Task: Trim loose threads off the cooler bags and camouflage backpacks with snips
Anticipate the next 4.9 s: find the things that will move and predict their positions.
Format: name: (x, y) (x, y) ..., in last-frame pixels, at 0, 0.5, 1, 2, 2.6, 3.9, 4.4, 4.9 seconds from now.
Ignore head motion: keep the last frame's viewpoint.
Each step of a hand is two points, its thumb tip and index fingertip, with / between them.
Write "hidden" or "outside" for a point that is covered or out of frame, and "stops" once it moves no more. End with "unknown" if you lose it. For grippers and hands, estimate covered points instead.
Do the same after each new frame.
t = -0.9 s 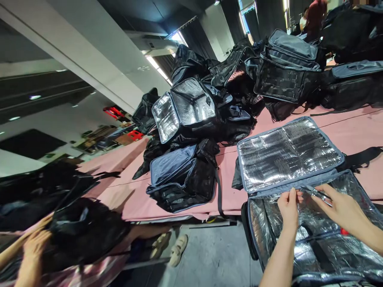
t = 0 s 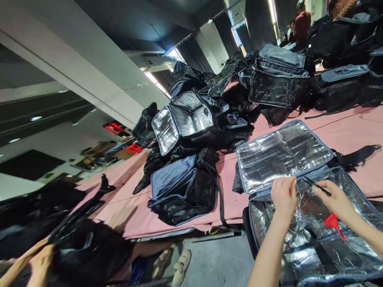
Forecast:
black thread snips with red tassel: (318, 187) (318, 190) (313, 183) (306, 170) (302, 174) stops
left hand: (294, 182)/(297, 183) (297, 182)/(297, 185) (287, 181)/(290, 184) (291, 180)/(292, 185) (289, 181)/(291, 186) (288, 181)/(292, 184) (287, 181)/(292, 183) (296, 184)/(295, 178)

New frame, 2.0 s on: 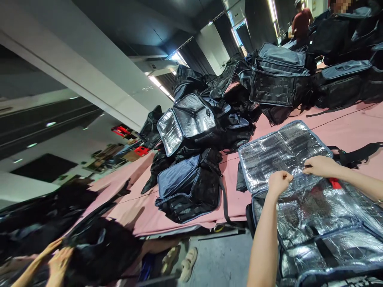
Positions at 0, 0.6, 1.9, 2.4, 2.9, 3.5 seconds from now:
left hand: (291, 177)/(292, 182) (289, 178)/(291, 183) (288, 178)/(292, 180) (287, 178)/(292, 180) (297, 181)/(295, 175) (300, 176)/(297, 168)
right hand: (302, 169)/(311, 171) (309, 167)/(303, 172) (304, 166)/(301, 168) (308, 165)/(306, 169) stops

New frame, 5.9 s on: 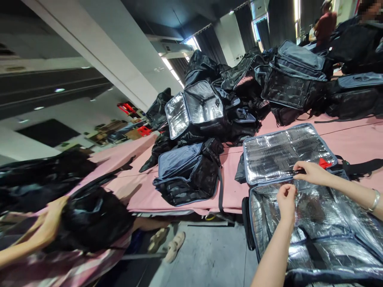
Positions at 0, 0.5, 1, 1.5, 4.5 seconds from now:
black thread snips with red tassel: (298, 171) (303, 178) (304, 176) (297, 177) (336, 192)
left hand: (295, 186)/(295, 189) (292, 184)/(293, 188) (292, 186)/(295, 196) (284, 179)/(286, 182) (273, 195)/(273, 199)
right hand: (295, 174)/(296, 171) (307, 178)/(304, 177) (306, 177)/(304, 175) (301, 178)/(299, 176) (340, 193)/(327, 184)

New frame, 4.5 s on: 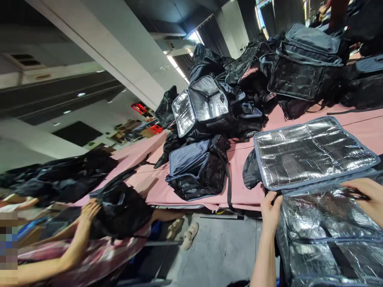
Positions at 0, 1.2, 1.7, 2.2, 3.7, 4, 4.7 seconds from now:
black camouflage cooler backpack with foil lining: (323, 195) (323, 199) (323, 200) (322, 200) (329, 204) (325, 206) (328, 204)
black thread snips with red tassel: (354, 193) (304, 181) (296, 187) (305, 183) (358, 186) (350, 178) (353, 193)
left hand: (283, 195)/(283, 199) (279, 186)/(275, 202) (280, 186)/(276, 202) (278, 186)/(278, 202) (282, 198)/(279, 213) (284, 208)/(282, 223) (315, 192)/(323, 203)
right hand: (359, 194)/(344, 184) (304, 181)/(299, 178) (299, 181)/(299, 186) (305, 183)/(301, 182) (342, 188)/(338, 189) (335, 180)/(345, 191) (334, 192)/(338, 203)

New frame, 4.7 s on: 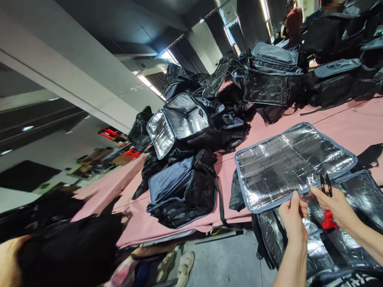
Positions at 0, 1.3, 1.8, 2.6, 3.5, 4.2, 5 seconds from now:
black thread snips with red tassel: (326, 185) (328, 195) (326, 199) (321, 198) (311, 176) (306, 171) (298, 176)
left hand: (295, 191)/(305, 199) (297, 190)/(306, 199) (296, 191)/(305, 198) (294, 191)/(305, 198) (296, 194)/(299, 191) (285, 184)/(291, 186) (288, 181)/(292, 184)
right hand: (311, 187)/(318, 196) (323, 198)/(324, 194) (322, 202)/(320, 198) (318, 202)/(315, 196) (318, 174)/(308, 175) (310, 170)/(305, 168) (306, 168)/(298, 174)

